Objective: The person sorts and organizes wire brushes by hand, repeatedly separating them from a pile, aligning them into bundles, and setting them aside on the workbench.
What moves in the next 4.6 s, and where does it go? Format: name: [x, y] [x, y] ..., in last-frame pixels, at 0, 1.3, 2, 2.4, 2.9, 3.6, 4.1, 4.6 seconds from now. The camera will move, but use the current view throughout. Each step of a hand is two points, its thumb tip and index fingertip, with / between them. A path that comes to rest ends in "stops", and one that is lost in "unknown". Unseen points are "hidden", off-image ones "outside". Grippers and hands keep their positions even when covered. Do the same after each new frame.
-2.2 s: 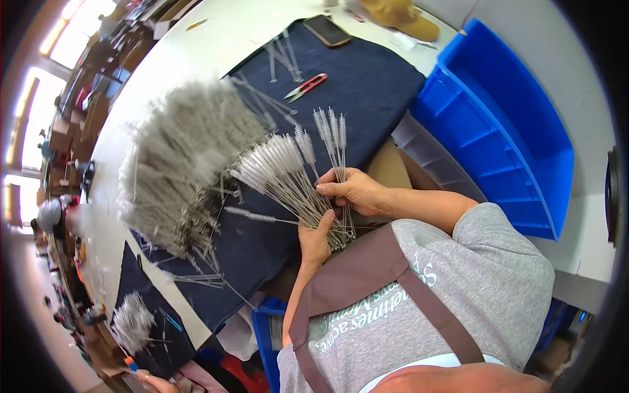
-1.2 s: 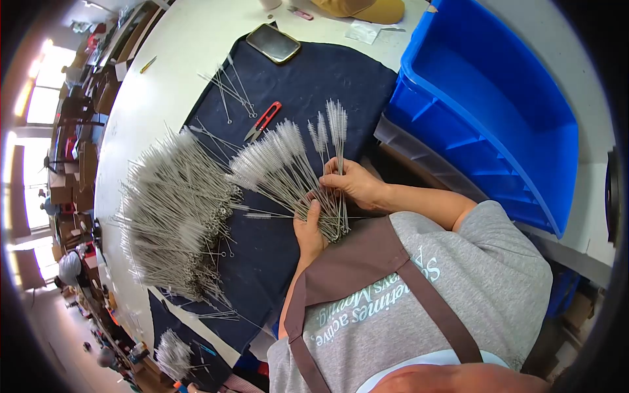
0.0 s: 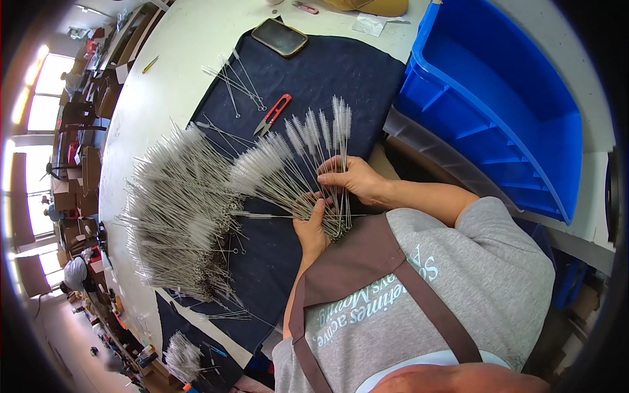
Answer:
large bundle of wire brushes: [287, 181] [285, 183] [283, 185] [282, 183] [275, 186] [278, 183] [278, 179] [282, 177]
small bunch of wire brushes: [341, 157] [340, 158] [331, 160] [326, 158] [337, 113] [264, 81] [317, 113] [314, 115]
right hand: [321, 177]/[321, 172] [322, 176]/[322, 175] [315, 182]/[315, 179] [317, 171]/[318, 175] [324, 116]/[323, 125] [243, 71]/[243, 78] [307, 120]/[297, 118] [310, 123]/[295, 118]

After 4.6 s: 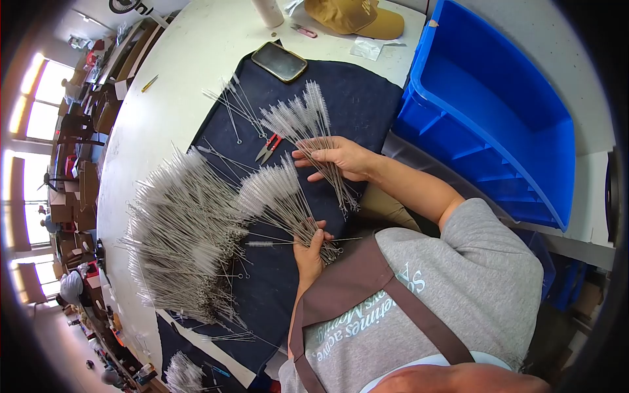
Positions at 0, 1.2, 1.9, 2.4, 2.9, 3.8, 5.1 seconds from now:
large bundle of wire brushes: [285, 204] [277, 182] [281, 214] [280, 214] [278, 216] [282, 217] [230, 311]
small bunch of wire brushes: [316, 143] [341, 114] stops
small bunch of wire brushes: hidden hidden hidden [328, 187] [332, 191] [333, 192] [251, 284]
left hand: [319, 231]/[311, 220] [309, 208]/[307, 200] [322, 237]/[310, 226] [316, 235]/[310, 223] [320, 234]/[309, 222] [328, 235]/[313, 222] [281, 320]/[267, 314]
right hand: [313, 153]/[298, 146] [309, 192]/[297, 176] [309, 220]/[318, 214] [310, 222]/[311, 214] [315, 217]/[318, 213] [316, 220]/[323, 216] [232, 322]/[225, 317]

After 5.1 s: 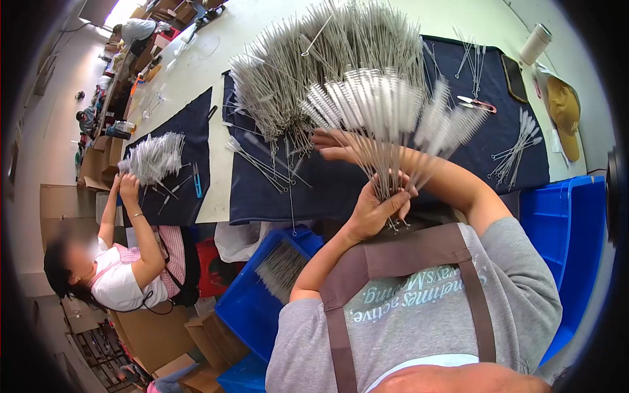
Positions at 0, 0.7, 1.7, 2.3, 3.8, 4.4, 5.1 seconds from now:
large bundle of wire brushes: [374, 138] [470, 145] [468, 143] [469, 144] [462, 142] stops
small bunch of wire brushes: [437, 142] [503, 160] [508, 170] [505, 168] [506, 173] [503, 169] [502, 167]
left hand: [405, 195]/[405, 177] [477, 189]/[474, 176] [470, 181]/[470, 173] [472, 182]/[472, 176] [470, 181]/[467, 171] [467, 178]/[463, 167] [470, 184]/[467, 173]
right hand: [320, 153]/[311, 143] [493, 172]/[489, 172] [492, 168]/[491, 167] [486, 169]/[485, 168] [501, 169]/[485, 156] [491, 165]/[481, 159] [490, 164]/[477, 158]

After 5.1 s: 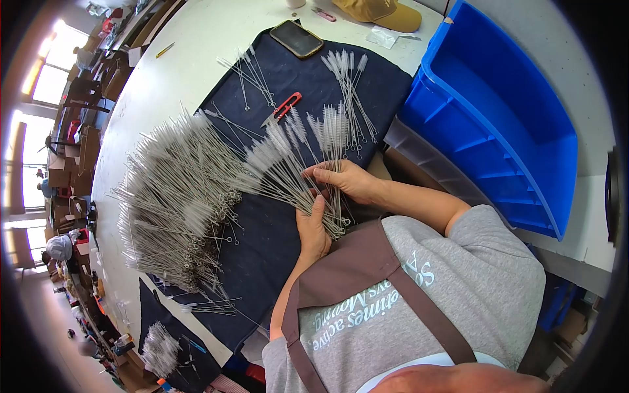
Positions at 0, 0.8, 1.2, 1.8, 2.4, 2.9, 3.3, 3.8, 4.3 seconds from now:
large bundle of wire brushes: [283, 177] [271, 178] [265, 180] [249, 148] [192, 82] [256, 113] [282, 164] [285, 161] [263, 145]
small bunch of wire brushes: [333, 154] [325, 153] [312, 147] [334, 84] [352, 116] [376, 56] [375, 72] [378, 76] [356, 74]
left hand: [323, 199]/[315, 190] [317, 198]/[302, 190] [309, 194]/[295, 187] [278, 174]/[276, 170] [211, 64]/[204, 69] [279, 131]/[275, 123] [313, 191]/[309, 177] [313, 187]/[309, 174] [299, 163]/[291, 155]
right hand: [316, 172]/[305, 175] [306, 172]/[310, 174] [297, 165]/[301, 169] [326, 80]/[321, 91] [333, 119]/[334, 140] [359, 69]/[357, 67] [366, 74]/[372, 63] [354, 79]/[363, 74] [359, 46]/[360, 48]

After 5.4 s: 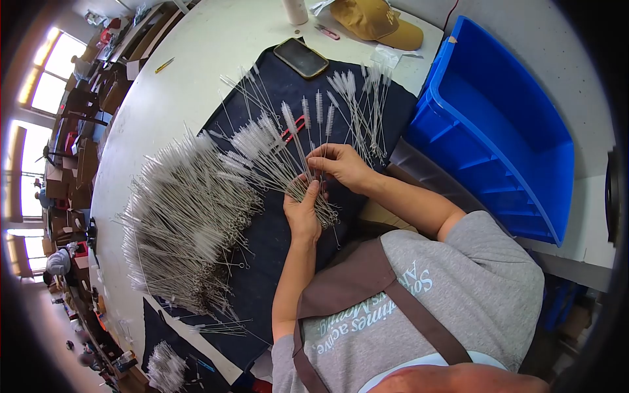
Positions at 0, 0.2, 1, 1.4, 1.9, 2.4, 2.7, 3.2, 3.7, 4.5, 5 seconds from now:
large bundle of wire brushes: [278, 167] [279, 162] [283, 152] [280, 152] [280, 152] [276, 154] [277, 153] [272, 158] [271, 159] [271, 162] [263, 186]
small bunch of wire brushes: [323, 142] [323, 139] [327, 130] [326, 131] [327, 131] [327, 130] [333, 128] [328, 131] [324, 131] [357, 117] [360, 108]
single wire brush: hidden hidden hidden hidden hidden hidden hidden hidden hidden [291, 133] [273, 134]
left hand: [315, 183]/[306, 176] [314, 178]/[305, 172] [322, 170]/[313, 164] [317, 171]/[310, 165] [318, 171]/[313, 164] [312, 170]/[309, 163] [314, 172]/[314, 163] [311, 172]/[308, 164] [306, 172]/[306, 165] [303, 173]/[309, 167] [289, 194]/[294, 185]
right hand: [311, 161]/[310, 162] [309, 159]/[308, 159] [313, 151]/[311, 150] [313, 151]/[306, 152] [305, 157]/[305, 153] [311, 152]/[308, 150] [305, 152]/[302, 149] [302, 151]/[303, 152] [302, 149]/[303, 151] [326, 97]/[334, 91] [269, 134]/[272, 141]

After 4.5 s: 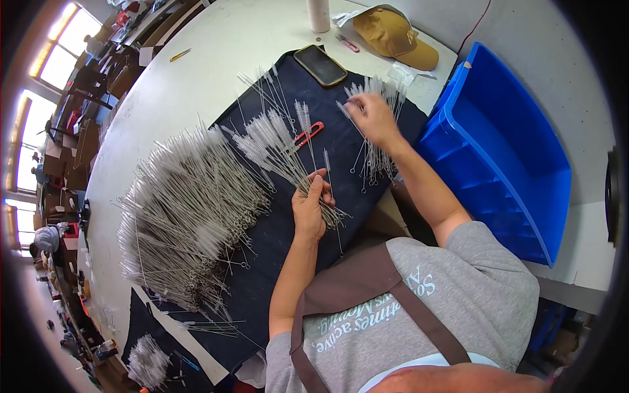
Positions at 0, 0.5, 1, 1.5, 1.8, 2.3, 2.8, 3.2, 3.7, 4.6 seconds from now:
large bundle of wire brushes: [287, 163] [275, 187] [272, 198] [297, 172] [293, 169] [295, 163] [290, 165] [285, 165] [275, 177] [300, 167]
single wire brush: [309, 138] [291, 136] [288, 98] stops
single wire brush: hidden hidden hidden hidden hidden hidden hidden [312, 147] [299, 95] hidden
left hand: [317, 178]/[323, 172] [300, 197]/[306, 189] [300, 215]/[302, 203] [331, 192]/[330, 184] [327, 187]/[327, 181] [325, 185]/[330, 178] [319, 183]/[321, 178] [315, 183]/[318, 179] [305, 193]/[306, 188] [338, 187]/[339, 181]
right hand: [347, 107]/[354, 102] [289, 136]/[291, 142] [294, 116]/[291, 136] [327, 169]/[323, 167] [327, 166]/[324, 161] [317, 165]/[316, 162] [315, 162]/[318, 159] [312, 157]/[316, 156] [294, 77]/[297, 83] [328, 167]/[326, 163]

